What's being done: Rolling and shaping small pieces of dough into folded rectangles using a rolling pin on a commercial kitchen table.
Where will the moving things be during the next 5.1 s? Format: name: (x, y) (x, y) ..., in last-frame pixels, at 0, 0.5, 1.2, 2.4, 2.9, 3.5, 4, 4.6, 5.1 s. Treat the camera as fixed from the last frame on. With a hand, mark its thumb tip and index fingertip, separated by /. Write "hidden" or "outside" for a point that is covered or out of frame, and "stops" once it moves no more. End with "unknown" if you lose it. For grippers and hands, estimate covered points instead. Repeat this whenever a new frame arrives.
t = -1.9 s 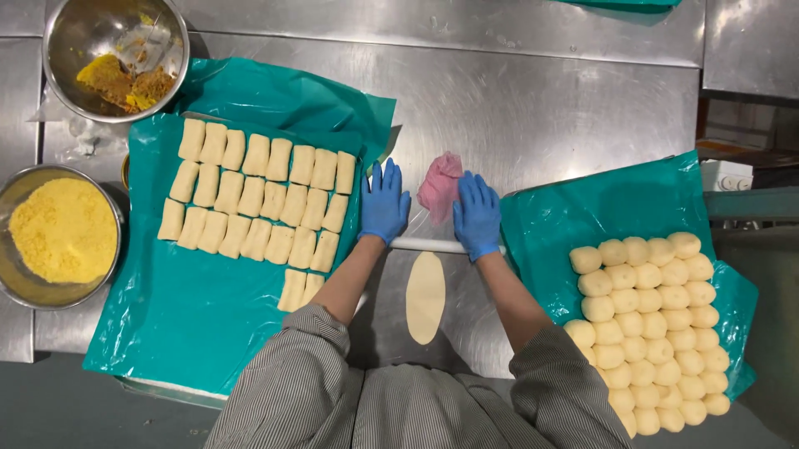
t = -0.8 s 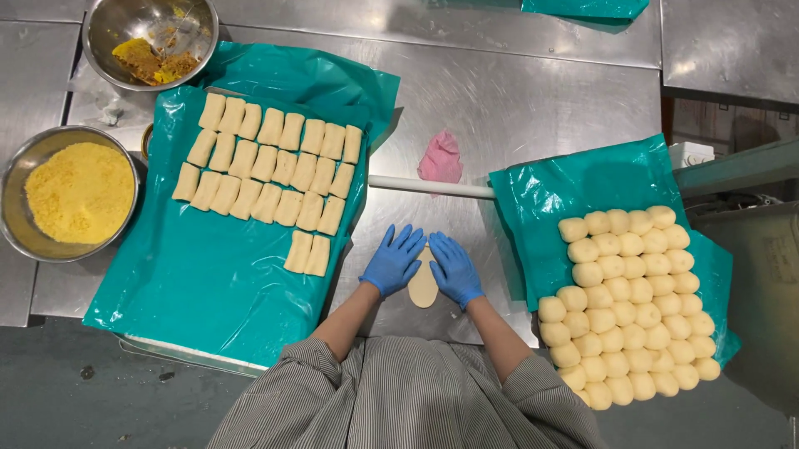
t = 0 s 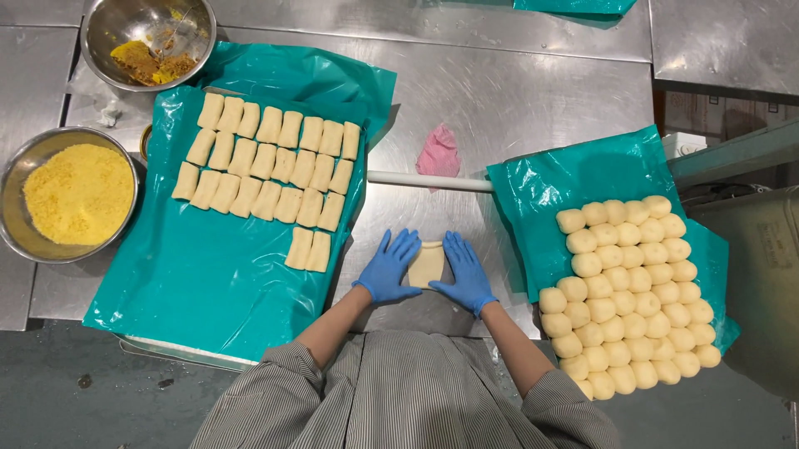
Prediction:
pale dough piece: (426, 264) (427, 264) (429, 265) (426, 256) (427, 258) (424, 270) (411, 259) (368, 244) (298, 232)
left hand: (422, 293)/(417, 240) (418, 306)/(421, 292) (423, 296)/(422, 289) (425, 268)/(422, 231) (425, 266)/(420, 237) (423, 278)/(422, 266) (410, 255)/(416, 249) (364, 239)/(365, 229) (297, 221)/(297, 219)
right hand: (428, 285)/(445, 238) (429, 304)/(431, 285) (430, 296)/(432, 288) (429, 266)/(437, 234) (429, 268)/(438, 242) (427, 274)/(429, 266) (418, 267)/(417, 237) (394, 256)/(398, 228) (442, 260)/(437, 243)

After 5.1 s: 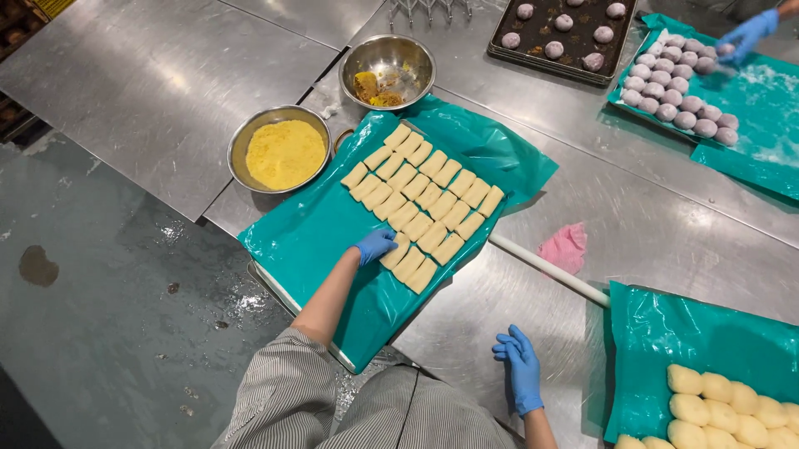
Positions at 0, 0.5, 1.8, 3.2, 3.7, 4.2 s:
pale dough piece: (684, 380) (684, 380) (684, 380) (498, 339) hidden hidden
left hand: (396, 244)/(396, 243) (394, 251)/(391, 251) (486, 323)/(477, 322) (492, 343)/(497, 323) (521, 358)/(534, 341) (523, 354)/(537, 336)
right hand: (507, 341)/(508, 325) (510, 345)/(510, 329) (706, 374)/(717, 364) (503, 354)/(515, 336) (563, 305)/(572, 292) (551, 308)/(560, 299)

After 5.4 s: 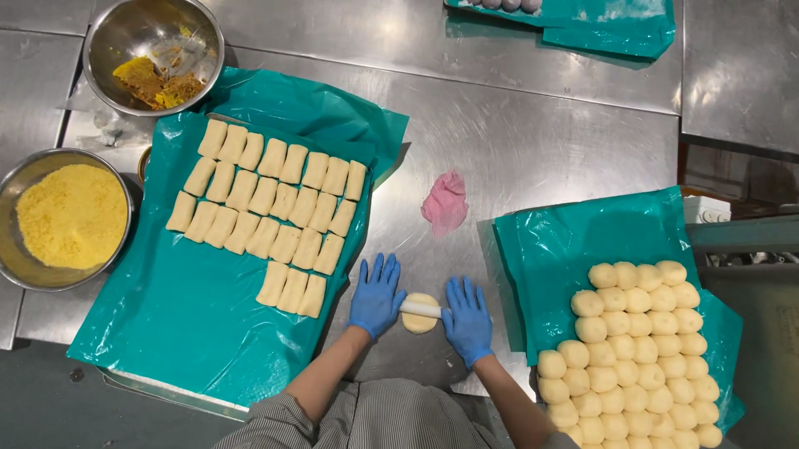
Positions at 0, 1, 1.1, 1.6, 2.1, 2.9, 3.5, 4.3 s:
white rolling pin: (422, 309) (423, 302) (421, 302) (418, 345) (410, 370) (424, 273) (425, 314) (420, 346)
left hand: (404, 292)/(397, 262) (411, 244)/(406, 216) (410, 250)/(406, 222) (402, 325)/(383, 290) (378, 377)/(387, 355) (414, 239)/(417, 211) (397, 283)/(398, 253) (380, 355)/(394, 334)
right hand: (443, 308)/(451, 281) (456, 264)/(452, 250) (455, 268)/(456, 246) (442, 349)/(453, 324) (434, 387)/(438, 369) (451, 262)/(463, 236) (456, 305)/(454, 293) (443, 363)/(446, 345)

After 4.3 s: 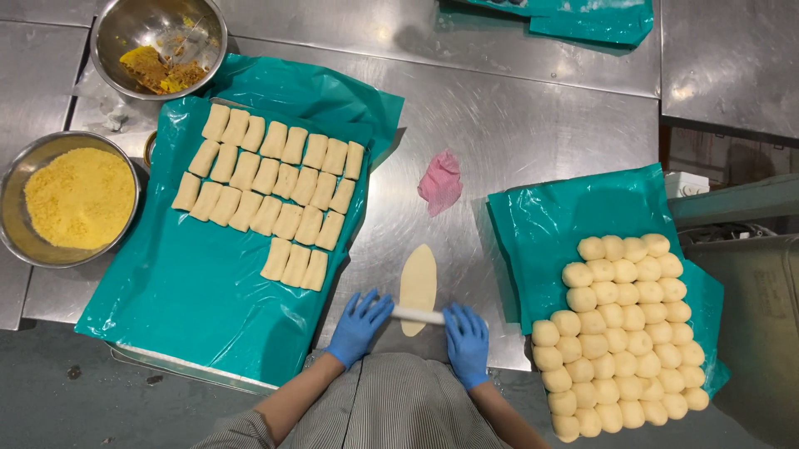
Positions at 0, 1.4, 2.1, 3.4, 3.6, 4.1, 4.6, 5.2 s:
white rolling pin: (417, 316) (432, 211) stops
left hand: (379, 326)/(392, 305) (418, 284)/(422, 261) (414, 332)/(417, 279) (416, 292)/(401, 244) (417, 297)/(410, 254) (419, 292)/(414, 251) (416, 275)/(419, 260) (421, 293)/(420, 266)
right hand: (440, 332)/(442, 314) (426, 278)/(435, 249) (419, 326)/(433, 286) (426, 291)/(447, 253) (421, 301)/(436, 262) (427, 286)/(439, 255) (426, 292)/(434, 264) (424, 296)/(430, 272)

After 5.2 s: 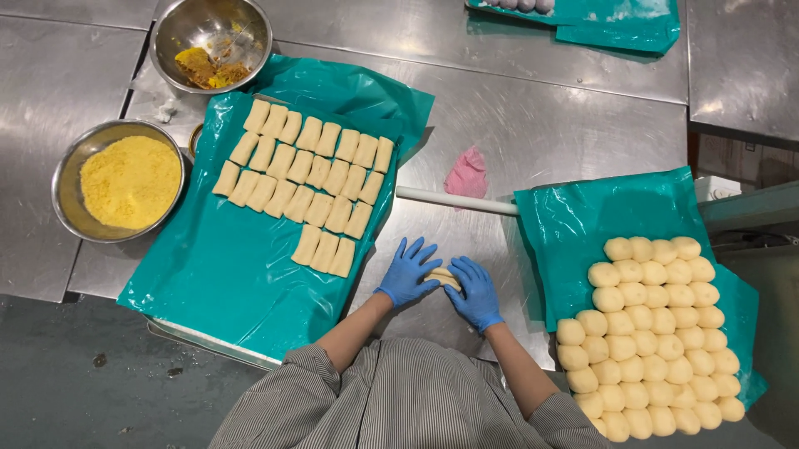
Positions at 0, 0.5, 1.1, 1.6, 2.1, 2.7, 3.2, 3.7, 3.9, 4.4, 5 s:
pale dough piece: (442, 278) (443, 278) (420, 291) (406, 261) (390, 260) (294, 241) (297, 231) (299, 240) stops
pale dough piece: (618, 249) (618, 249) (618, 249) (618, 249) (618, 249) (618, 249) (618, 249) (618, 249) (612, 252) (470, 278) (457, 280)
left hand: (440, 283)/(440, 257) (439, 283)/(435, 274) (423, 286)/(421, 290) (407, 262)/(404, 248) (390, 259)/(393, 247) (294, 235)/(294, 232) (298, 226)/(286, 224) (389, 269)/(393, 254) (409, 288)/(414, 272) (454, 273)/(461, 258) (462, 293)/(468, 270)
right hand: (443, 286)/(450, 263) (438, 280)/(446, 271) (425, 299)/(417, 292) (411, 271)/(419, 248) (391, 283)/(398, 249) (452, 290)/(452, 271) (447, 286)/(445, 270) (598, 245)/(607, 229) (604, 260)/(614, 244) (467, 282)/(473, 264) (483, 229)/(491, 205)

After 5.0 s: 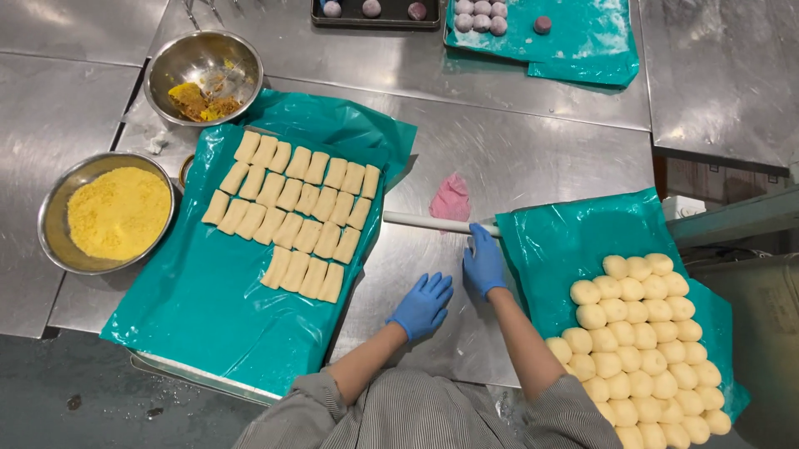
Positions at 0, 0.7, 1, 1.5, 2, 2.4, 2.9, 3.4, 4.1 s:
white rolling pin: (441, 224) (440, 283) (434, 304) (438, 270) (442, 261) (441, 273) (437, 315) (431, 305) (450, 225)
pale dough piece: (439, 300) (425, 303) (427, 302) (432, 290) (433, 285) (432, 284) (432, 297) (427, 303) (427, 303)
left hand: (445, 312)/(450, 289) (420, 292)/(424, 266) (407, 310)/(407, 294) (417, 269)/(413, 240) (425, 255)/(423, 227) (425, 229)/(421, 203) (412, 305)/(401, 274) (397, 330)/(404, 308) (431, 284)/(433, 260)
right hand: (466, 248)/(473, 224) (464, 300)/(467, 288) (455, 320)/(459, 306) (453, 279)/(461, 253) (448, 277)/(444, 270) (469, 246)/(470, 228) (453, 327)/(465, 302) (449, 336)/(452, 316) (439, 286)/(448, 266)

